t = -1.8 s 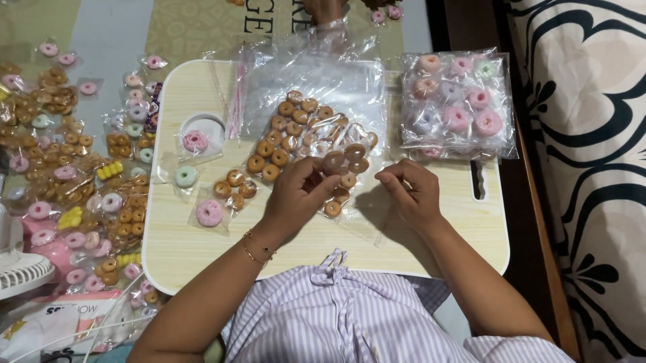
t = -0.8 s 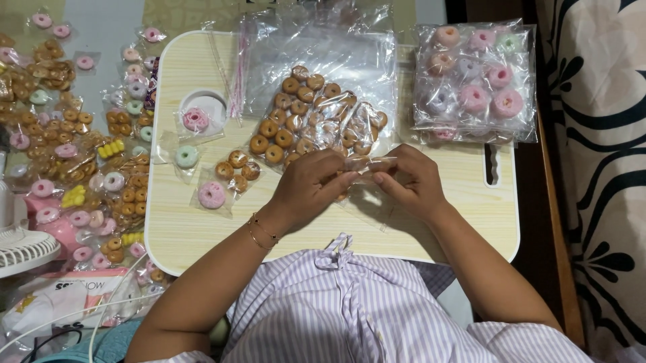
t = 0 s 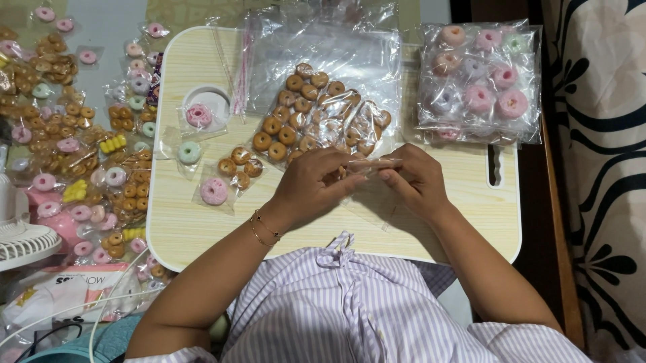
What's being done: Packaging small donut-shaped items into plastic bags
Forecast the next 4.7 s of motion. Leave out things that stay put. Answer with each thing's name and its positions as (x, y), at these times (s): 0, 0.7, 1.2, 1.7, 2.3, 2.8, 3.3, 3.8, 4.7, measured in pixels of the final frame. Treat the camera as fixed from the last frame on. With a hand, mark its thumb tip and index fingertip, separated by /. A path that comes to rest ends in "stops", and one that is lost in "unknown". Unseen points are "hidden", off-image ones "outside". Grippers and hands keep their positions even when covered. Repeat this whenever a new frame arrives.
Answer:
small packet of four brown donuts: (371, 164) (368, 166) (414, 141) (425, 195) (373, 188) (368, 177) (361, 179) stops
left hand: (366, 179)/(363, 165) (360, 170)/(359, 165) (358, 180)/(353, 157) (352, 171)/(345, 168) (348, 171)/(351, 161) (350, 171)/(353, 158) (354, 175)/(357, 155) (354, 177)/(358, 157) (351, 168)/(358, 148)
right hand: (385, 172)/(385, 172) (377, 172)/(383, 172) (433, 142)/(429, 138) (424, 175)/(415, 172) (393, 182)/(378, 168) (389, 169)/(374, 152) (375, 180)/(372, 160) (371, 177)/(369, 160) (377, 166)/(366, 156)

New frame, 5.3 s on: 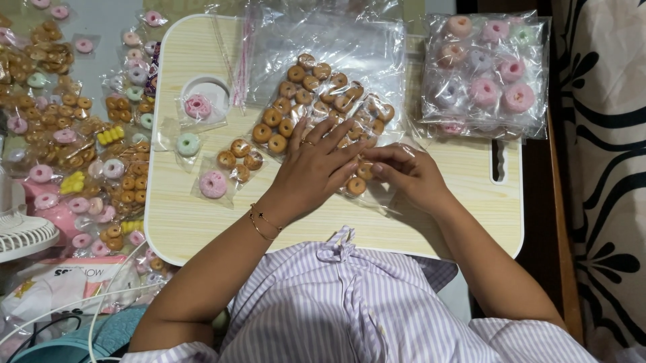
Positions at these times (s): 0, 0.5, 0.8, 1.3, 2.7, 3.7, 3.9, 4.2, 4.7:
left hand: (358, 168)/(369, 145) (358, 170)/(370, 142) (360, 170)/(369, 144) (358, 170)/(366, 141) (362, 174)/(371, 145) (357, 168)/(370, 143) (358, 170)/(370, 144) (361, 174)/(369, 144) (362, 196)/(359, 187)
right hand: (373, 168)/(367, 154) (372, 186)/(370, 172) (368, 184)/(375, 174) (357, 190)/(368, 172) (376, 166)/(372, 157) (373, 169)/(373, 157) (369, 175)/(365, 163) (392, 165)/(392, 161) (424, 130)/(427, 125)

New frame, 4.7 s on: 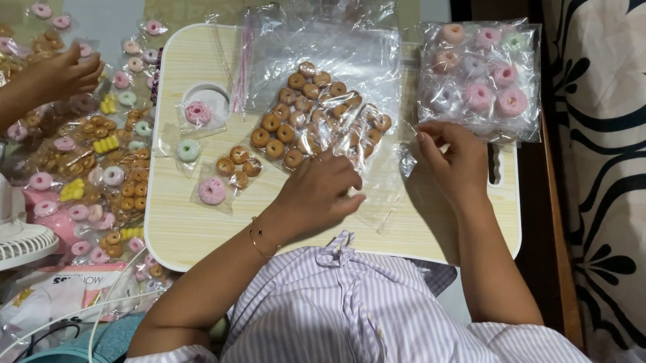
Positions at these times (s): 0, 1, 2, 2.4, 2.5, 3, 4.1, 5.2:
large clear bag of brown donuts: (323, 127) (304, 143) (330, 158) (332, 157) (332, 158) (330, 158) (331, 141) (374, 144)
left hand: (360, 200)/(356, 191) (293, 231)/(295, 226) (289, 220)/(288, 215) (286, 197)/(281, 200) (287, 196)/(283, 200) (284, 200)/(278, 177) (295, 204)/(284, 168) (352, 215)/(365, 195)
right hand: (419, 135)/(422, 129) (393, 194)/(383, 182) (399, 202)/(391, 201) (399, 185)/(393, 187) (396, 187)/(392, 187) (389, 195)/(387, 189) (350, 193)/(346, 154) (432, 220)/(427, 200)

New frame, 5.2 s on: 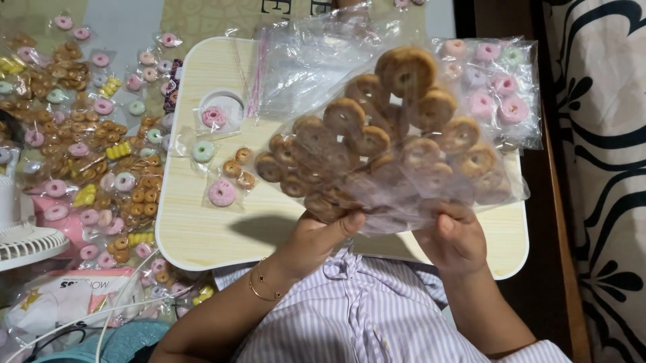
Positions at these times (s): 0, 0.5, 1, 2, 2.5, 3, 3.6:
large clear bag of brown donuts: (384, 149) (394, 158) (432, 164) (496, 84) (496, 92) (500, 82) (500, 82)
left hand: (363, 217)/(375, 198) (373, 218)/(386, 200) (410, 208)/(402, 194) (471, 63)/(416, 54) (474, 51)/(424, 52) (454, 56)/(418, 38) (148, 69)/(98, 28)
right hand: (439, 224)/(434, 204) (438, 227)/(442, 194) (485, 195)/(477, 173) (543, 89)/(542, 72) (534, 75)/(523, 88) (579, 89)/(569, 77) (396, 121)/(395, 103)

